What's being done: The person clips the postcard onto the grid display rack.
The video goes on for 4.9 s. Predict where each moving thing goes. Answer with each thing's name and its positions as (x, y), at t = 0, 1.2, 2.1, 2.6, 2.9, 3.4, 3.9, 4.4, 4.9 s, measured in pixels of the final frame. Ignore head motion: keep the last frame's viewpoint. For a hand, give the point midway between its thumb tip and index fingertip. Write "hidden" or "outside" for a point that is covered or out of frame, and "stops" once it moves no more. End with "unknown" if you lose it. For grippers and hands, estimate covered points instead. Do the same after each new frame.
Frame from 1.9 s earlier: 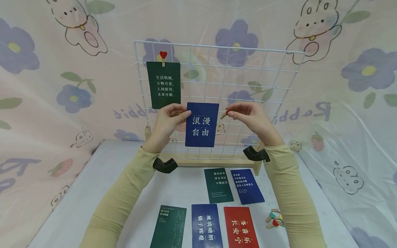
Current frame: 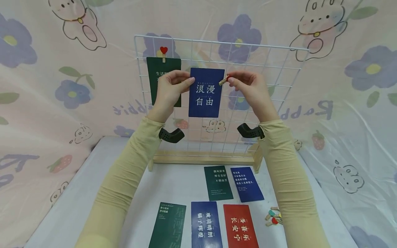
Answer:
blue postcard with four large characters (浪漫自由): (206, 93) (209, 88) (207, 87) (207, 87) (207, 88) (208, 86) stops
wooden clip with red heart: (225, 80) (220, 60) (217, 59) (217, 59) (218, 58) (218, 56) (216, 58) stops
left hand: (194, 76) (196, 72) (197, 69) (195, 70) (196, 71) (198, 68) stops
right hand: (230, 77) (225, 53) (221, 51) (221, 51) (222, 50) (221, 48) (220, 49) stops

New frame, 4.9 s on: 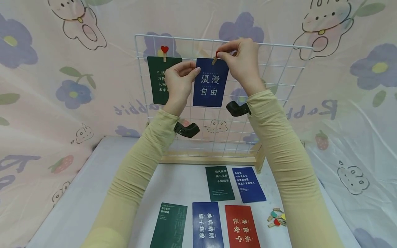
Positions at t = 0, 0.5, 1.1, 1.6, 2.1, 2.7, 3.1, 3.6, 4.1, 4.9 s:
left hand: (200, 65) (199, 65) (199, 66) (197, 68) (194, 70) (199, 94) (199, 112) (201, 134) (206, 154) (206, 166)
right hand: (219, 49) (223, 49) (233, 54) (235, 64) (235, 75) (243, 92) (248, 111) (252, 136) (260, 155) (274, 176)

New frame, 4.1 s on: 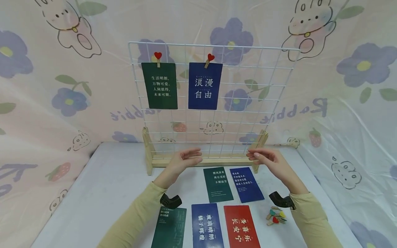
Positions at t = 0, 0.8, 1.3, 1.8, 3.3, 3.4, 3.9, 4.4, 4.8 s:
left hand: (202, 155) (203, 166) (201, 170) (201, 171) (206, 171) stops
right hand: (254, 154) (269, 173) (278, 182) (286, 192) (287, 201) stops

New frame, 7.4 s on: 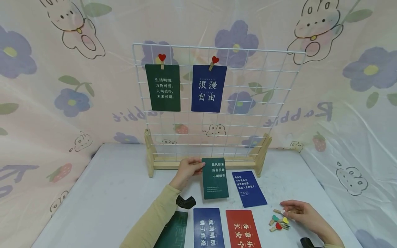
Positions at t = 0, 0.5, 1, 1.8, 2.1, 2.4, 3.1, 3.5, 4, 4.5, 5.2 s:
green postcard with three lines of text (微风徐来): (215, 178) (214, 180) (214, 180) (213, 180) (214, 178) (213, 178) (215, 176) (215, 174) (219, 165) (222, 157) (228, 142)
wooden clip with white heart: (279, 211) (279, 213) (279, 211) (268, 192) (265, 186) (263, 182) (256, 175) (256, 170) (257, 159) (256, 149) (252, 139)
left hand: (205, 164) (205, 165) (205, 165) (204, 164) (204, 164) (205, 162) (205, 160) (206, 158) (210, 150) (214, 142) (219, 126)
right hand: (285, 210) (284, 214) (285, 213) (273, 192) (269, 186) (266, 180) (261, 172) (259, 167) (260, 158) (260, 147) (256, 136)

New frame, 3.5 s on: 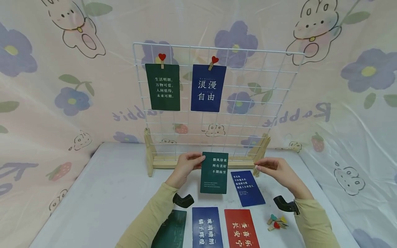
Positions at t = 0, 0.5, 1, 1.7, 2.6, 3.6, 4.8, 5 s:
green postcard with three lines of text (微风徐来): (214, 173) (218, 164) (221, 156) (227, 142) (231, 126) (238, 109) (239, 98) (240, 97)
wooden clip with white heart: (255, 169) (256, 158) (255, 149) (251, 138) (247, 121) (253, 100) (257, 78) (257, 74)
left hand: (206, 157) (209, 149) (213, 141) (218, 126) (222, 108) (228, 91) (231, 79) (231, 78)
right hand: (258, 167) (259, 158) (259, 146) (255, 136) (253, 119) (259, 98) (264, 73) (265, 69)

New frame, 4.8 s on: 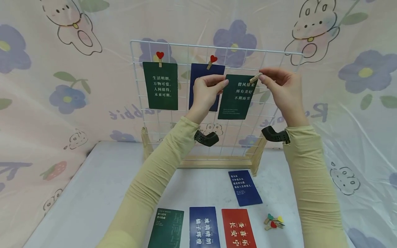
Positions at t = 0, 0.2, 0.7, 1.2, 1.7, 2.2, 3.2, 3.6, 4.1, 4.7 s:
green postcard with three lines of text (微风徐来): (238, 97) (238, 96) (239, 94) (241, 93) stops
wooden clip with white heart: (256, 78) (256, 74) (255, 67) (252, 66) (250, 66) (248, 67) stops
left hand: (229, 79) (230, 77) (231, 75) (233, 74) (233, 72) (233, 72) (231, 74) (230, 79) (226, 86) (222, 98)
right hand: (263, 73) (264, 68) (262, 61) (260, 59) (257, 58) (255, 59) (257, 69) (253, 77) (258, 85) (263, 100)

